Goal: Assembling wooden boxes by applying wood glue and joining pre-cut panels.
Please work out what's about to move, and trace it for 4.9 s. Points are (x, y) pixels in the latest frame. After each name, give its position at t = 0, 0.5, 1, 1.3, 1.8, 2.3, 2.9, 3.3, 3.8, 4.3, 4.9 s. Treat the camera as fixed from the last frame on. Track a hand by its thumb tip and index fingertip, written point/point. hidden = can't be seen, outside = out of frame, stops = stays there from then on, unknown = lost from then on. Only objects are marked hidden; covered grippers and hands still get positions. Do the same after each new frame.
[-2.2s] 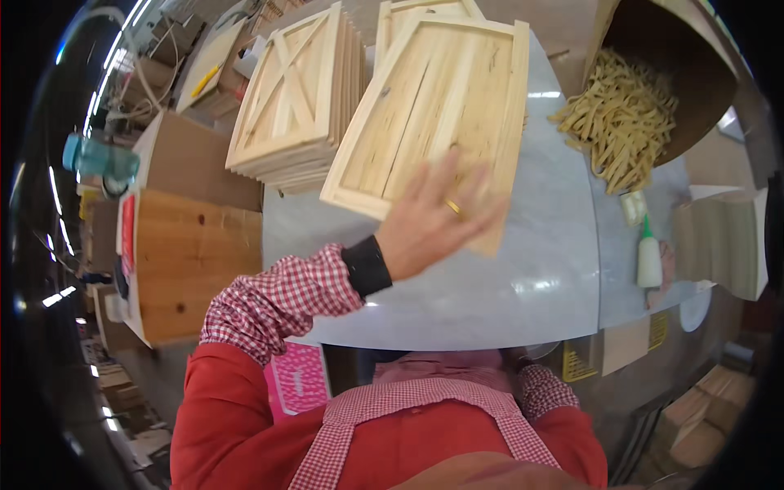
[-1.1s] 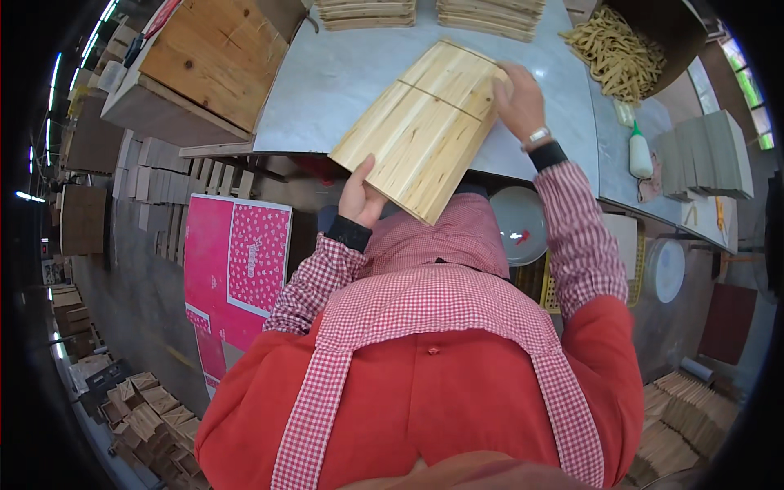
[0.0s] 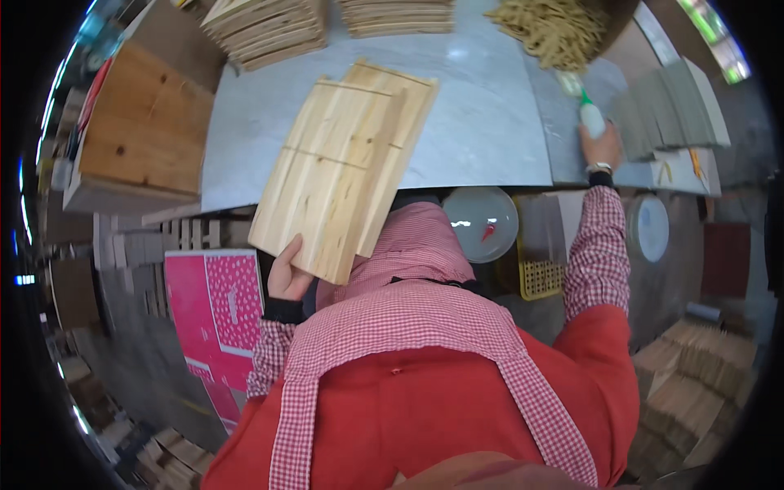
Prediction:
grooved wooden panel: (326, 175) (322, 180) (319, 180) (319, 180) (318, 181) (315, 183) (312, 189) (305, 201) (315, 190) (319, 180) (309, 180)
white glue bottle with green nozzle: (592, 119) (551, 77) (405, 58) (414, 60) (427, 81) (362, 74) (358, 130) (316, 144) (413, 171) (462, 103) (430, 132)
right hand: (583, 126)/(606, 121) (555, 79)/(570, 80) (402, 60)/(424, 44) (415, 63)/(431, 44) (431, 81)/(450, 65) (367, 74)/(381, 51) (366, 125)/(384, 99) (324, 140)/(333, 112) (428, 165)/(442, 139) (469, 96)/(482, 99) (439, 119)/(451, 114)

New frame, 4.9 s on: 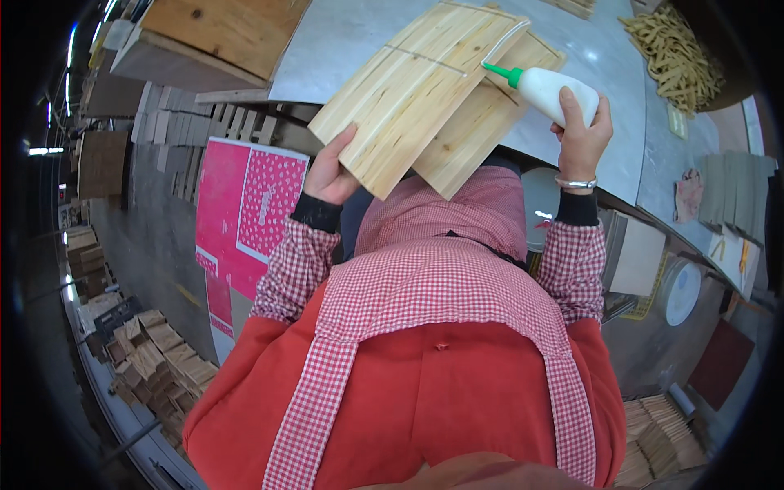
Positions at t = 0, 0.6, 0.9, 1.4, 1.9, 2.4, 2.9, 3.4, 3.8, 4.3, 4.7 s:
grooved wooden panel: (410, 92) (375, 81) (365, 68) (399, 81) outside outside outside stops
grooved wooden panel: (480, 126) (480, 126) (480, 126) (480, 126) (480, 126) (480, 126) (480, 126) (453, 98) (457, 97) (457, 86) (456, 87)
white glue bottle with green nozzle: (557, 96) (477, 150) (466, 156) (590, 61) (652, 136) (624, 134) (494, 55) (549, 106) (584, 137) (617, 84) (602, 97)
left hand: (350, 128)/(365, 120) (346, 102)/(361, 93) (340, 100)/(355, 88) (329, 135)/(348, 124) (379, 61)/(398, 51) outside (354, 134)/(362, 136) (421, 142)/(437, 137) (414, 133)/(425, 126) (401, 129)/(415, 120) (403, 125)/(415, 117)
right hand: (565, 89)/(574, 91) (479, 152)/(500, 127) (480, 150)/(502, 126) (605, 62)/(609, 67) (672, 148)/(668, 132) (643, 141)/(638, 135) (493, 51)/(514, 42) (547, 103)/(566, 87) (593, 132)/(603, 126) (627, 80)/(627, 92) (615, 89)/(616, 98)

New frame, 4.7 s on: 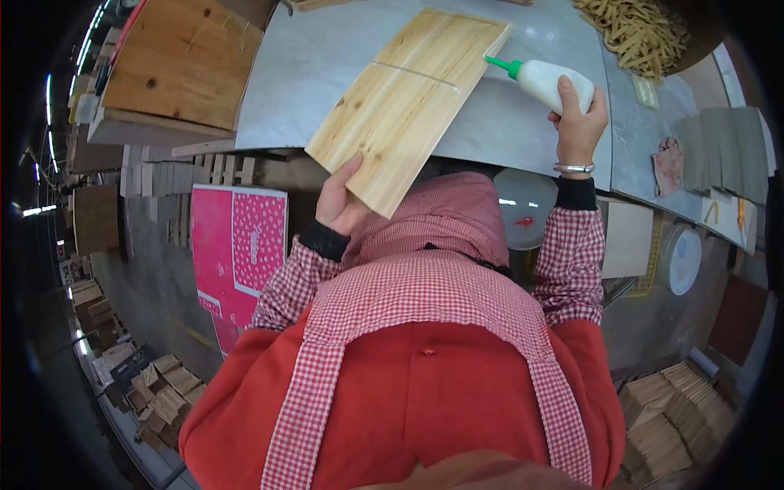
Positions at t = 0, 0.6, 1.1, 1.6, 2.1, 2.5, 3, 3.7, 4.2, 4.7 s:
grooved wooden panel: (404, 108) (384, 106) (381, 102) (390, 112) (315, 101) (288, 96) stops
knotty grooved wooden panel: hidden hidden hidden hidden outside outside outside outside (441, 126) (450, 127)
white glue bottle with green nozzle: (554, 87) (476, 186) (502, 146) (548, 66) (576, 100) (598, 111) (593, 124) (611, 127) (605, 103) (545, 44)
left hand: (358, 157)/(371, 144) (358, 134)/(375, 122) (351, 145)/(366, 128) (348, 168)/(361, 151) (294, 154)/(304, 141) (287, 75)/(276, 59) outside outside (379, 177)/(384, 158) (395, 182)/(406, 179)
right hand: (566, 76)/(570, 84) (485, 174)/(502, 154) (507, 144)/(523, 130) (554, 58)/(570, 66) (593, 100)/(588, 98) (624, 121)/(604, 109) (617, 134)/(605, 122) (640, 140)/(618, 123) (633, 115)/(618, 97) (553, 34)/(557, 40)

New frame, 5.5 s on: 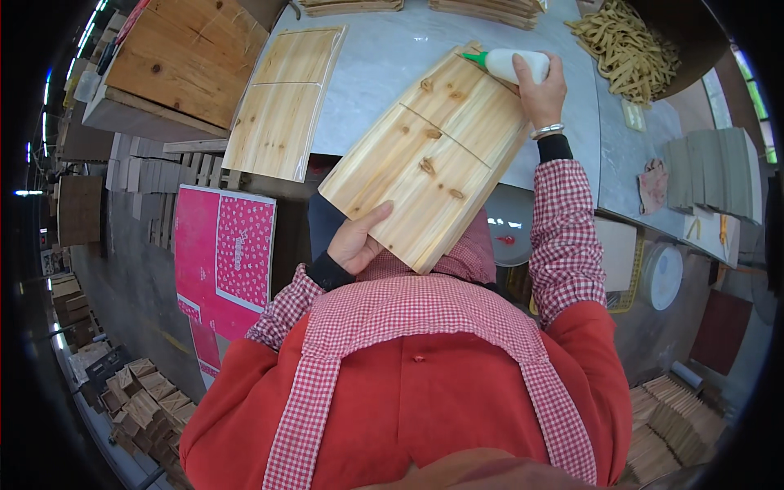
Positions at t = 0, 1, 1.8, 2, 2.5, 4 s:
knotty grooved wooden panel: (426, 157) (445, 141) (447, 142) (449, 140) (440, 132) (394, 129)
white glue bottle with green nozzle: (516, 66) (532, 106) (558, 154) (570, 169) (602, 127) (514, 188)
left hand: (389, 206)/(392, 194) (416, 185)/(418, 177) (414, 183)/(416, 177) (412, 181)/(414, 175) (388, 186)/(402, 171) (362, 155)/(377, 137)
right hand: (516, 58)/(537, 56) (533, 101)/(550, 93) (559, 151)/(577, 136) (575, 165)/(589, 153) (616, 129)/(615, 128) (525, 188)/(535, 165)

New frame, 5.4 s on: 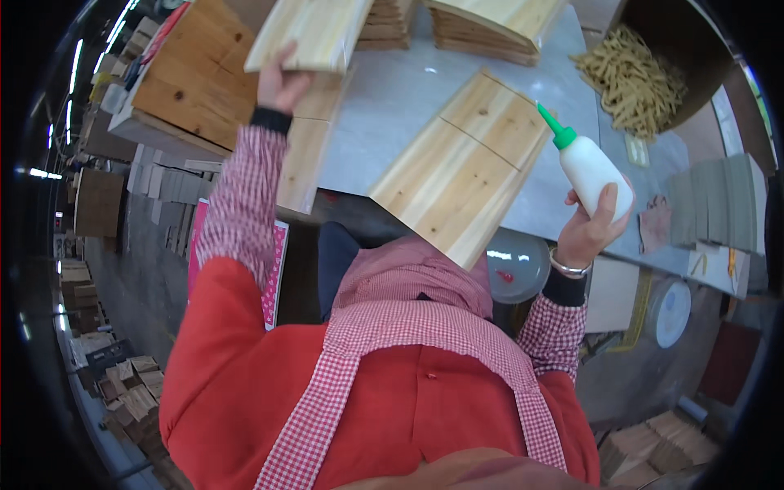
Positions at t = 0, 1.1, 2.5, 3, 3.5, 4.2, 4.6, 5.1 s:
knotty grooved wooden panel: (312, 27) (346, 20) stops
striped grooved wooden panel: (463, 165) (463, 158) (456, 179) (465, 174) (466, 170) (448, 182) (451, 175) (459, 170)
white glue bottle with green nozzle: (594, 176) (556, 96) (560, 198) (606, 177) (608, 140) (529, 274) (524, 282) (595, 163)
left hand: (295, 44)/(302, 37) (402, 217)/(423, 225) (432, 227)/(447, 225) (413, 219)/(433, 215) (409, 220)/(430, 215) (414, 196)/(434, 190) (416, 194)/(437, 188) (410, 213)/(427, 204)
right hand: (617, 187)/(617, 172) (555, 96)/(572, 86) (569, 192)/(586, 178) (614, 172)/(621, 169) (610, 128)/(617, 135) (558, 255)/(573, 236) (552, 261)/(567, 241) (600, 149)/(610, 153)

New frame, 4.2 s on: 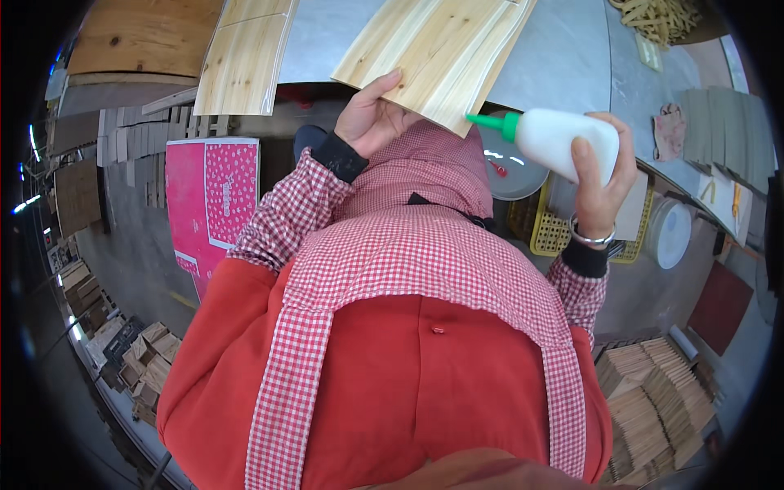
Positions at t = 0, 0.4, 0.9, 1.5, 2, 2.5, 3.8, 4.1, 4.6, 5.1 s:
grooved wooden panel: hidden hidden hidden hidden hidden hidden (281, 36) outside outside outside
striped grooved wooden panel: (435, 49) (439, 40) (442, 39) (435, 34) (397, 24) (361, 33) (496, 41) (493, 45) (494, 43) (500, 52)
white glue bottle with green nozzle: (566, 143) (560, 154) (621, 37) (645, 88) (665, 102) (664, 105) (664, 105) (664, 105) (664, 105) (665, 98)
left hand: (394, 72)/(419, 67) (396, 70)/(421, 64) (391, 92)/(411, 84) (382, 89)/(403, 78) (343, 103)/(370, 89) (321, 122)/(344, 99) (290, 151)/(273, 114) (367, 83)/(363, 62) (404, 86)/(396, 64) (380, 87)/(369, 62)
right hand: (581, 137)/(596, 119) (574, 143)/(589, 123) (618, 34)/(627, 43) (636, 90)/(639, 94) (658, 104)/(671, 115) (682, 105)/(692, 108) (507, 126)/(479, 84) (498, 130)/(472, 87) (494, 135)/(469, 91) (643, 107)/(657, 96)

